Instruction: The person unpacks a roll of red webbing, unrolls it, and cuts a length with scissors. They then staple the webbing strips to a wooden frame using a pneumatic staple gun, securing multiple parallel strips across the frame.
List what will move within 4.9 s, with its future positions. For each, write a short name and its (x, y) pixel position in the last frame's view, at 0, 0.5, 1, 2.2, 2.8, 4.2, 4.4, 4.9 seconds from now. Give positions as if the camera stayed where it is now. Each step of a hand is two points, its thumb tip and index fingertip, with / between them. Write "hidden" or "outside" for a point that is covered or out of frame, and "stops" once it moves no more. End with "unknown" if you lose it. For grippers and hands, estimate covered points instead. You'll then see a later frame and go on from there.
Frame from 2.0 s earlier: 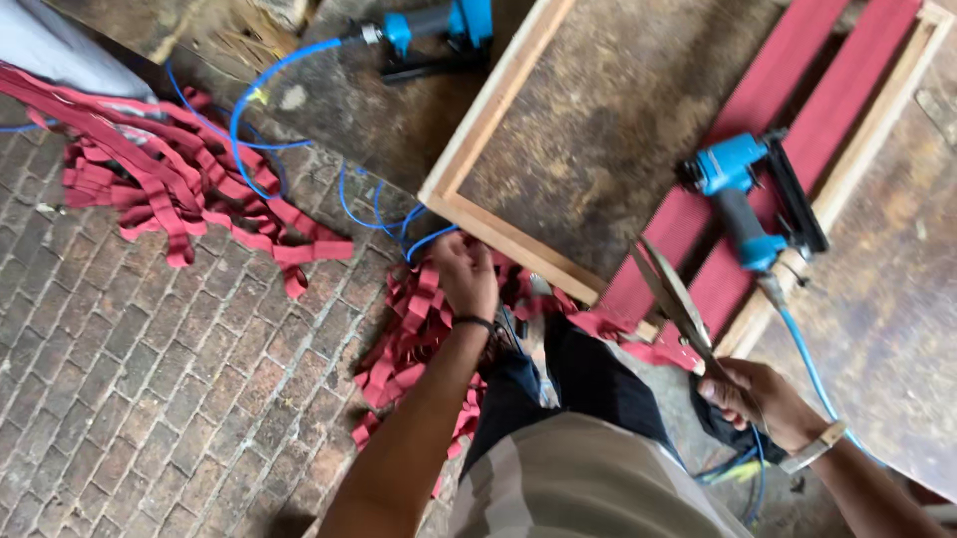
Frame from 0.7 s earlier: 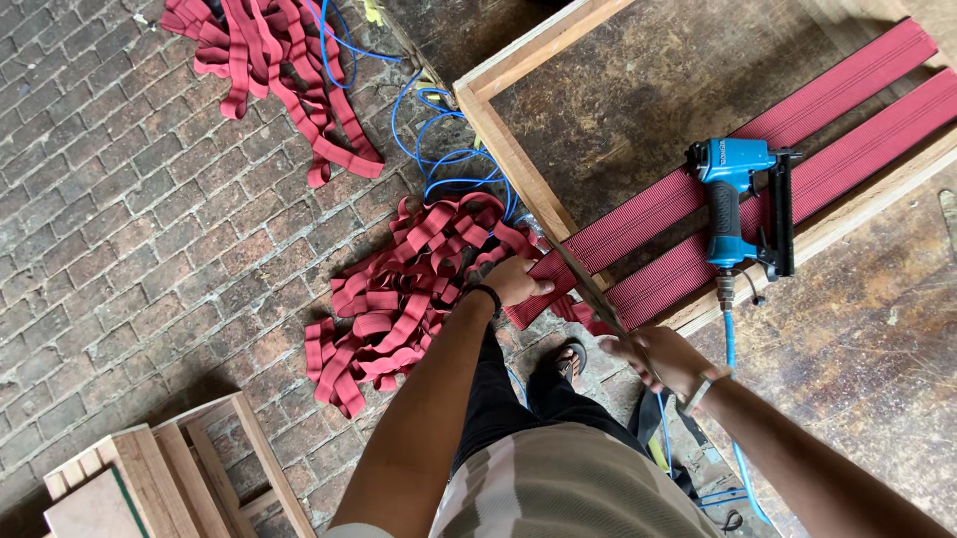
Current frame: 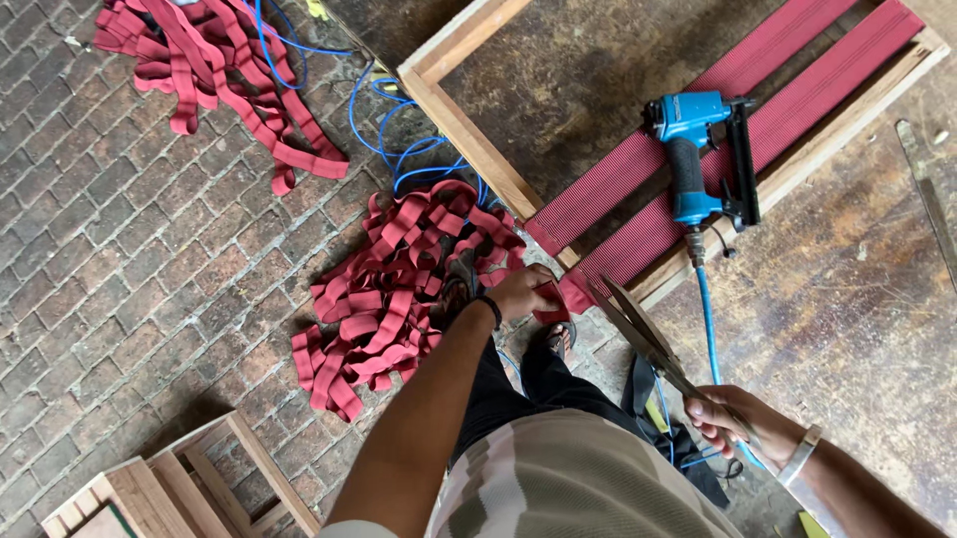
large metal scissors: (658, 356) (645, 344) (678, 369) (632, 324) (626, 311) (692, 280) (689, 306) (706, 323)
red webbing strip: (553, 302) (554, 309) (546, 305) (545, 300) (522, 295) (544, 235) (561, 240) (675, 346)
red webbing strip: (544, 299) (548, 308) (545, 303) (544, 299) (519, 303) (567, 253) (597, 259) (770, 391)
left hand: (558, 305)/(558, 280) (560, 309)/(559, 301) (558, 305)/(554, 300) (554, 301)/(540, 305) (519, 300)/(513, 292) (541, 238)/(547, 234) (562, 242)/(563, 241) (711, 343)/(804, 304)
right hand: (696, 402)/(702, 425) (676, 395)/(673, 405) (729, 402)/(741, 429) (652, 366)/(653, 373) (676, 357)/(678, 380) (750, 351)/(711, 361) (791, 403)/(711, 389) (830, 436)/(712, 391)

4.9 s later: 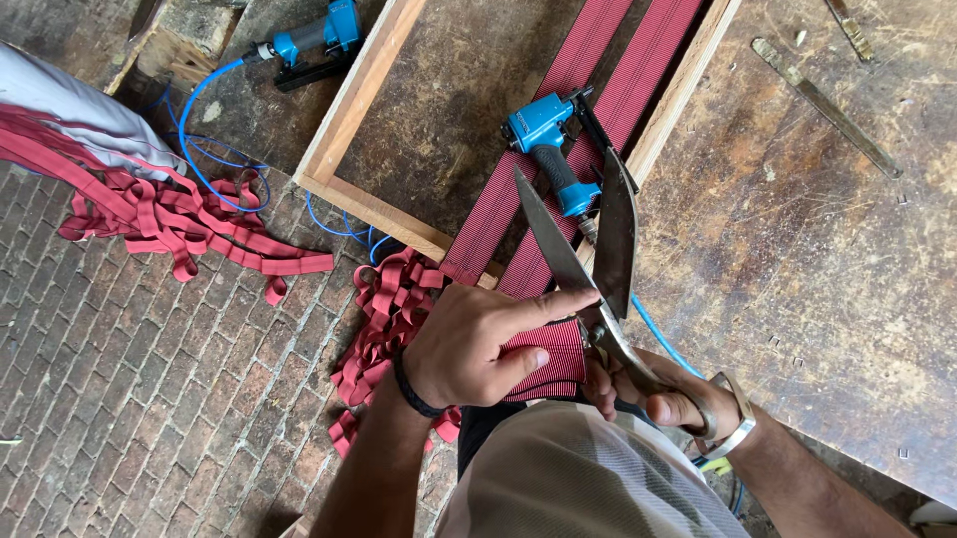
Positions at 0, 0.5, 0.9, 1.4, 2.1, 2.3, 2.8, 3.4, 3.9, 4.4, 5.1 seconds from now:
large metal scissors: (606, 321) (604, 339) (605, 343) (590, 325) (700, 228) (707, 220) (694, 202) stops
blue pneumatic staple gun: (556, 146) (556, 146) (556, 146) (556, 146) (556, 146) (556, 146) (556, 146) (556, 146) (556, 146) (556, 146) (489, 107)
red webbing strip: (544, 359) (542, 365) (521, 353) (489, 333) (408, 299) (321, 272) (158, 1) (348, 30) outside outside (436, 18)
red webbing strip: (544, 387) (544, 389) (527, 381) (510, 357) (444, 307) (371, 268) (323, 23) (406, 131) (364, 118) outside outside
left hand: (533, 352)/(584, 294) (538, 352)/(591, 303) (517, 341)/(550, 273) (492, 322)/(475, 225) (406, 283)/(370, 218) (326, 245)/(279, 187) outside outside outside outside outside
right hand: (667, 407)/(598, 390) (665, 430)/(610, 401) (665, 433)/(609, 397) (632, 425)/(611, 378) (674, 262)/(678, 280) (688, 261)/(701, 266) (524, 187)/(533, 172) (431, 78)/(451, 72) outside outside (477, 166)/(523, 136)

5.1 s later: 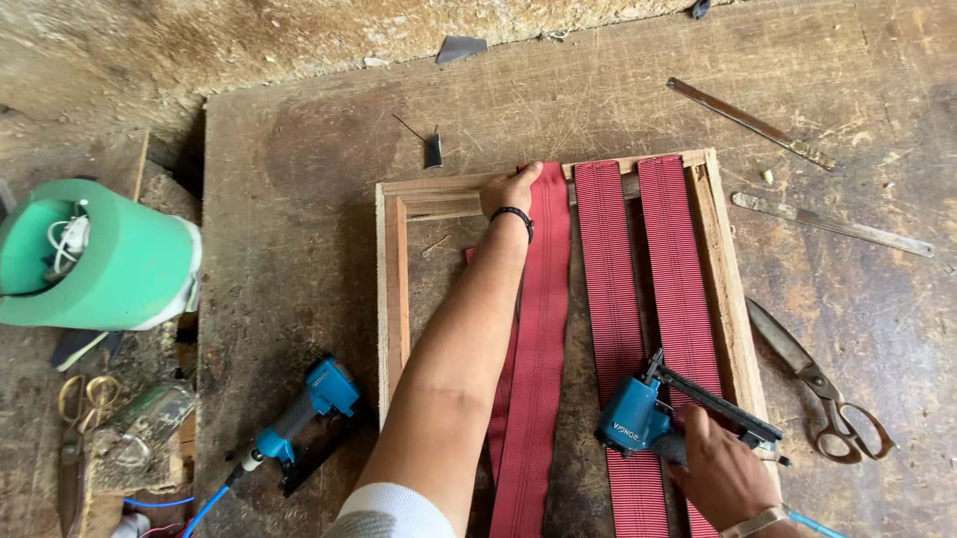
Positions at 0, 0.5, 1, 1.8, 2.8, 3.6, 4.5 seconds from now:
blue pneumatic staple gun: (665, 423) (648, 223) (597, 183) (571, 178) (580, 172) (589, 183) (594, 218)
red webbing strip: (538, 351) (519, 328) (510, 310) (500, 324) (495, 341) stops
red webbing strip: (498, 403) (498, 403) (498, 403) (498, 403) (468, 331) (454, 330) (437, 343)
left hand: (537, 166)/(527, 181) (540, 164)/(529, 188) (537, 169)/(528, 195) (530, 206)/(522, 212) (460, 233)/(458, 218) (463, 228)/(462, 206) (471, 235)/(466, 215)
right hand: (664, 477)/(684, 418) (623, 253)/(630, 254) (571, 199)/(578, 207) (546, 195)/(551, 201) (563, 199)/(569, 203) (584, 221)/(606, 180) (483, 222)/(479, 208)

